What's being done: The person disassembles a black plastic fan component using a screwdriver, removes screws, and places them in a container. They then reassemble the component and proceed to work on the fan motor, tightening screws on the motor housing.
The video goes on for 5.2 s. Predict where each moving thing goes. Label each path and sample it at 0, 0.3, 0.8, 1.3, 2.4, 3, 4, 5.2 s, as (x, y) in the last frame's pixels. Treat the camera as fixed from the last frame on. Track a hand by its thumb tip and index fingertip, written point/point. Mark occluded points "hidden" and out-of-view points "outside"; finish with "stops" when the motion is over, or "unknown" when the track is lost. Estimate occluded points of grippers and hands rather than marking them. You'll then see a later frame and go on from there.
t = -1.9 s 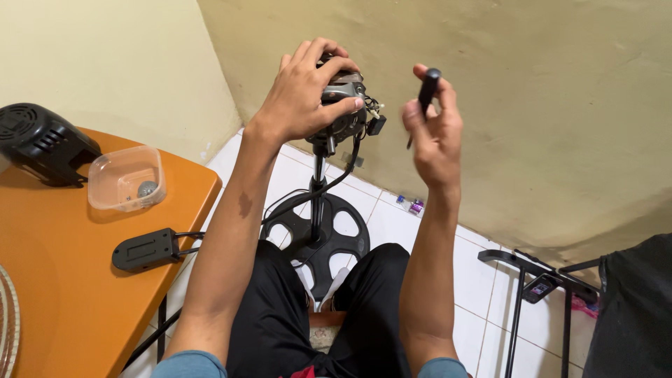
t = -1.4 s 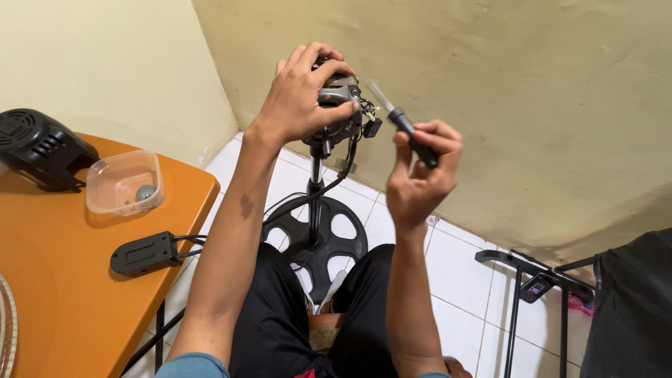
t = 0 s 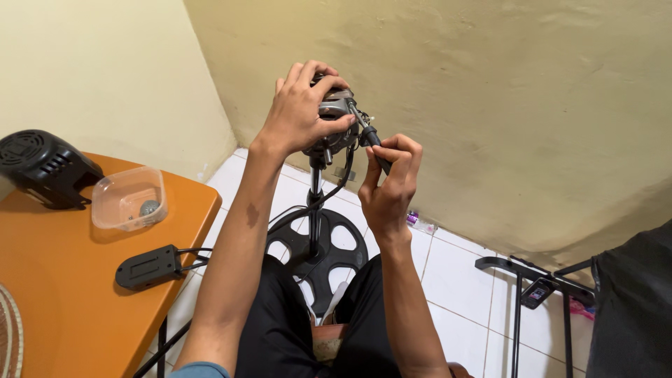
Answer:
right hand: (370, 149)/(379, 149) (370, 149)/(380, 150) (369, 146)/(380, 138) (370, 138)/(388, 134) (370, 134)/(376, 144) (371, 133)/(387, 133) (366, 143)/(380, 137) (371, 136)/(369, 150)

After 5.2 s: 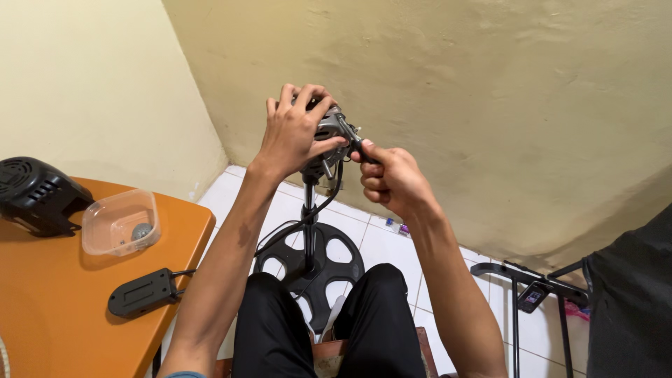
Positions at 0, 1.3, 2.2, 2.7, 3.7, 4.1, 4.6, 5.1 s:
black-handled screwdriver: (359, 147) (357, 148) (223, 194) (162, 212) stops
metal fan motor on stand: (327, 128) (324, 132) (312, 130) stops
clear plastic container: (120, 223) (120, 223) (120, 223) (130, 210) (134, 221) (135, 226) (133, 225) (129, 225)
left hand: (342, 144)/(331, 103) (343, 143)/(330, 109) (183, 194)/(177, 183) (119, 238)/(122, 229) (113, 234)/(121, 228) (120, 245)/(125, 242) (148, 238)/(132, 236) (122, 229)/(126, 219)
right hand: (360, 149)/(359, 162) (361, 138)/(363, 158) (216, 202)/(223, 187) (155, 218)/(165, 214) (157, 223)/(168, 214) stops

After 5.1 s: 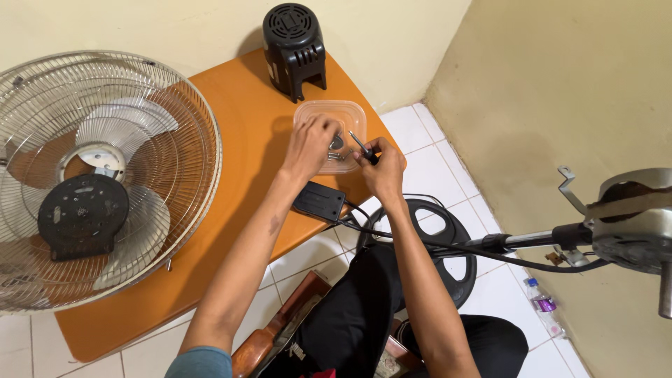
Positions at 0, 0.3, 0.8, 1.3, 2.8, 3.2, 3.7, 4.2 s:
black-handled screwdriver: (365, 150) (364, 149) (370, 146) (402, 157) (629, 306) (640, 318) (638, 308) (641, 309)
silver screw: hidden hidden hidden (381, 136) (595, 260) (602, 263) (598, 264) (596, 262)
left hand: (326, 135)/(335, 129) (327, 148)/(329, 143) (327, 154)/(329, 150) (380, 147)/(383, 115) (585, 260)/(596, 248) (584, 253)/(593, 243) (583, 259)/(599, 253) (581, 258)/(597, 248)
right hand: (355, 154)/(367, 152) (355, 155)/(366, 152) (360, 147)/(373, 143) (381, 150)/(386, 144) (609, 271)/(596, 263) (610, 279)/(621, 264) (606, 271)/(605, 262) (614, 274)/(603, 263)

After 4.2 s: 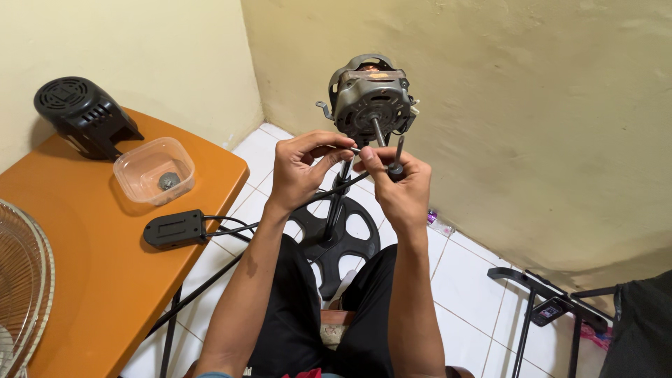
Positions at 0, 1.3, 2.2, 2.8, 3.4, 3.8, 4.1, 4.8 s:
black-handled screwdriver: (396, 165) (405, 160) (394, 127) (389, 112) (383, 113) (407, 122) (405, 119) (405, 112)
silver screw: (355, 150) (366, 140) (374, 103) (367, 92) (362, 92) (373, 93) stops
left hand: (346, 153)/(349, 141) (333, 128)/(335, 117) (338, 92)/(347, 88) (343, 94)/(351, 88) (342, 90)/(348, 81) (345, 93)/(345, 75) (348, 89)/(348, 73) (348, 91)/(351, 77)
right hand: (366, 152)/(364, 149) (374, 139)/(374, 136) (386, 114)/(387, 104) (367, 99)/(377, 93) (368, 104)/(371, 90) (393, 126)/(406, 112) (397, 127)/(408, 111) (401, 120)/(401, 105)

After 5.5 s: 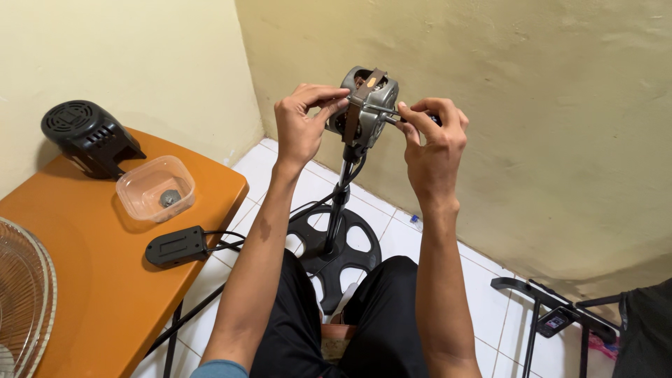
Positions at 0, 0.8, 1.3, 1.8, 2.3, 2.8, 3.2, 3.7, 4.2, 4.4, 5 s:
black-handled screwdriver: (401, 114) (402, 114) (402, 114) (404, 116) (407, 122) (405, 125) (408, 124) (407, 125) (407, 126) (408, 124) (403, 129)
right hand: (400, 123)/(399, 105) (399, 123)/(399, 104) (399, 122)/(399, 106) (398, 119)/(406, 105) (413, 129)/(426, 114) (419, 122)/(419, 124) (423, 119)/(422, 123) (415, 128)/(426, 124) (415, 127)/(418, 134) (412, 128)/(426, 126) (410, 130)/(413, 132)

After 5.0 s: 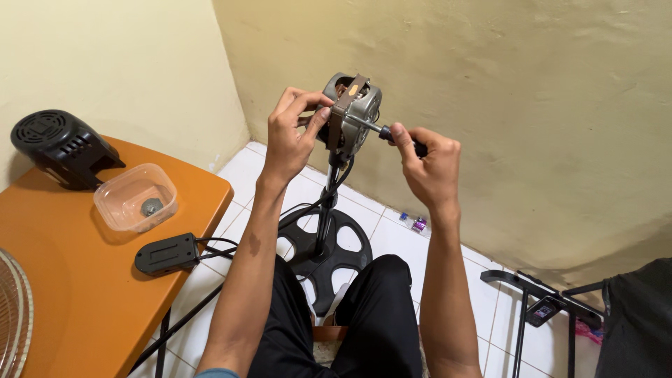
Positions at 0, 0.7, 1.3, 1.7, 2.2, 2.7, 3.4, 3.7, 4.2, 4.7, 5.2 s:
black-handled screwdriver: (385, 132) (389, 131) (388, 134) (386, 136) (397, 137) (355, 158) (253, 172) (195, 181) (181, 178) (188, 194) (189, 197)
clear plastic container: (135, 198) (135, 198) (135, 198) (135, 198) (135, 198) (135, 198) (135, 198) (135, 198) (135, 198) (145, 199) (150, 203)
left hand: (328, 108)/(330, 103) (331, 110)/(333, 105) (333, 114)/(334, 109) (335, 114)/(335, 108) (329, 107)/(331, 102) (323, 112)/(328, 99) (192, 175)/(190, 164) (122, 202)/(121, 192) (131, 215)/(136, 212) (150, 221)/(161, 216) (162, 217)/(162, 219)
right hand: (392, 133)/(396, 135) (383, 138)/(401, 128) (390, 131)/(396, 136) (390, 130)/(394, 141) (403, 132)/(398, 146) (360, 155)/(358, 166) (259, 173)/(257, 181) (199, 185)/(203, 187) (170, 187)/(188, 180) (181, 201)/(192, 195) (183, 203)/(193, 199)

